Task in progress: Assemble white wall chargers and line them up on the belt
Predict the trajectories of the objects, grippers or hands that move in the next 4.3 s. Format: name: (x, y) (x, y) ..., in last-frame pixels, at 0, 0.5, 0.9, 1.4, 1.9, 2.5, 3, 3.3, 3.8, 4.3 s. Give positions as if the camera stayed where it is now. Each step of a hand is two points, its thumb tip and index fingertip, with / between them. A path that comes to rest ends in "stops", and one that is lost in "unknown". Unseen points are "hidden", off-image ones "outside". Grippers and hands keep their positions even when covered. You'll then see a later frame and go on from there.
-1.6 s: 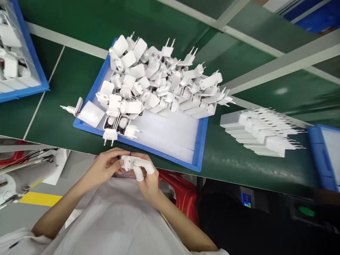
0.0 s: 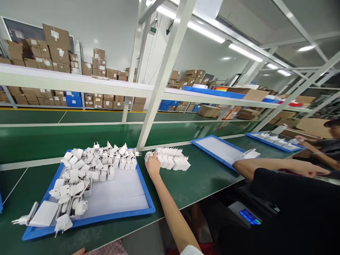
white wall charger: hidden hidden (116, 173) (98, 251) outside outside outside outside outside outside
right hand: (145, 159)/(148, 157) (121, 179)/(123, 179) (117, 174)/(118, 175) (105, 252)/(98, 230) outside/(90, 253) outside (98, 252)/outside outside outside/(93, 248) outside

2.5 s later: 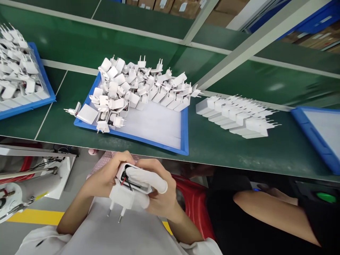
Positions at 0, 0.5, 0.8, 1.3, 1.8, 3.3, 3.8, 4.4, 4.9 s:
white wall charger: (133, 181) (122, 193) (126, 180) (130, 174) (136, 171) (133, 164) (133, 152) (134, 160) (130, 164)
left hand: (135, 193)/(134, 167) (108, 194)/(125, 180) (122, 185)/(129, 169) (134, 184)/(134, 158) (138, 179)/(140, 159) (129, 165)/(134, 149) (130, 154)/(132, 145) (137, 170)/(136, 156) (135, 172)/(137, 156)
right hand: (129, 196)/(134, 171) (140, 161)/(135, 163) (148, 168)/(147, 168) (137, 178)/(136, 157) (140, 171)/(136, 163) (138, 160)/(137, 154) (135, 167)/(147, 156) (144, 167)/(143, 162) (145, 175)/(142, 151)

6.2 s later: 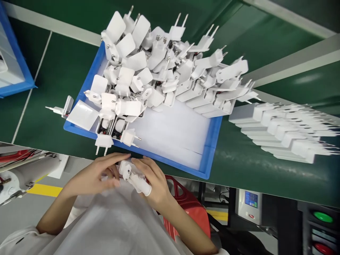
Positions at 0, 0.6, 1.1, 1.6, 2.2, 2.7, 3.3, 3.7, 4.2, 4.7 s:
white wall charger: (126, 170) (131, 169) (131, 170) (129, 167) (128, 167) (128, 167) (127, 176) (185, 195) (335, 180) hidden
left hand: (122, 174)/(131, 157) (125, 163)/(131, 159) (122, 164)/(130, 158) (121, 164)/(129, 154) (122, 164)/(130, 155) (123, 166)/(127, 158) (114, 173)/(119, 158) (145, 221)/(158, 207) (119, 177)/(123, 168) (122, 176)/(125, 167)
right hand: (134, 175)/(128, 163) (140, 166)/(134, 158) (139, 165)/(130, 159) (136, 167)/(133, 157) (133, 164)/(124, 148) (135, 162)/(127, 145) (133, 178)/(136, 168) (194, 183)/(174, 180) outside unknown

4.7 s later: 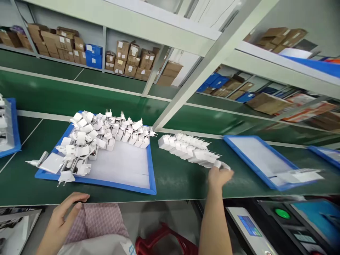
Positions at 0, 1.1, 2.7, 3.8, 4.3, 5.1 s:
white wall charger: hidden (99, 210) (87, 235) (86, 225) (90, 213) (91, 213)
left hand: (80, 201)/(86, 198) (96, 221)/(96, 189) (92, 240)/(97, 220) unknown

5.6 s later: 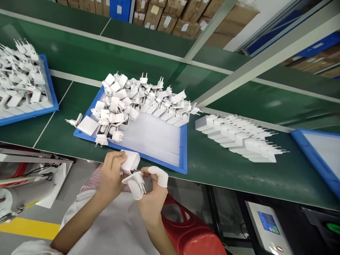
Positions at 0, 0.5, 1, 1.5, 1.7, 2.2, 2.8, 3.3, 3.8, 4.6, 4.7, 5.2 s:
white wall charger: (131, 167) (128, 168) (125, 167) (127, 164) (126, 166) (122, 162) stops
left hand: (127, 164)/(128, 158) (126, 168)/(125, 162) (122, 166)/(121, 163) (122, 166)/(128, 158) (119, 166)/(127, 157) (118, 164)/(126, 157) (119, 168)/(126, 157) (120, 158)/(127, 156) (121, 154)/(127, 157) (121, 157)/(126, 157) stops
right hand: (131, 176)/(145, 171) (124, 180)/(147, 174) (132, 179)/(149, 168) (126, 176)/(136, 161) (119, 171)/(133, 155) (126, 166)/(123, 158) (138, 168)/(122, 159) (131, 167)/(123, 164) (125, 160)/(128, 158) stops

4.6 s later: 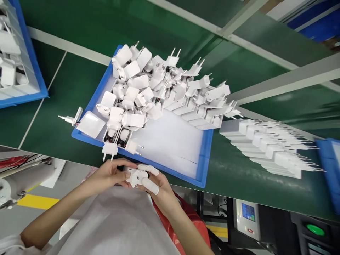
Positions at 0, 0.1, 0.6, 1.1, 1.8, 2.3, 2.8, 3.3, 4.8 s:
white wall charger: (136, 177) (136, 177) (137, 178) (136, 176) (134, 177) (146, 201) outside (166, 250) (153, 218)
left hand: (134, 173)/(138, 168) (134, 175)/(137, 168) (135, 175)/(137, 169) (133, 173)/(138, 168) (129, 170)/(132, 164) (143, 204)/(142, 182) outside/(162, 225) (155, 246)/(165, 222) (151, 223)/(156, 221)
right hand: (143, 178)/(138, 168) (145, 176)/(139, 168) (143, 178)/(138, 168) (141, 174)/(139, 168) (137, 179)/(136, 168) (143, 209)/(154, 205) outside/(170, 240) (173, 251)/(175, 230) (161, 224)/(184, 227)

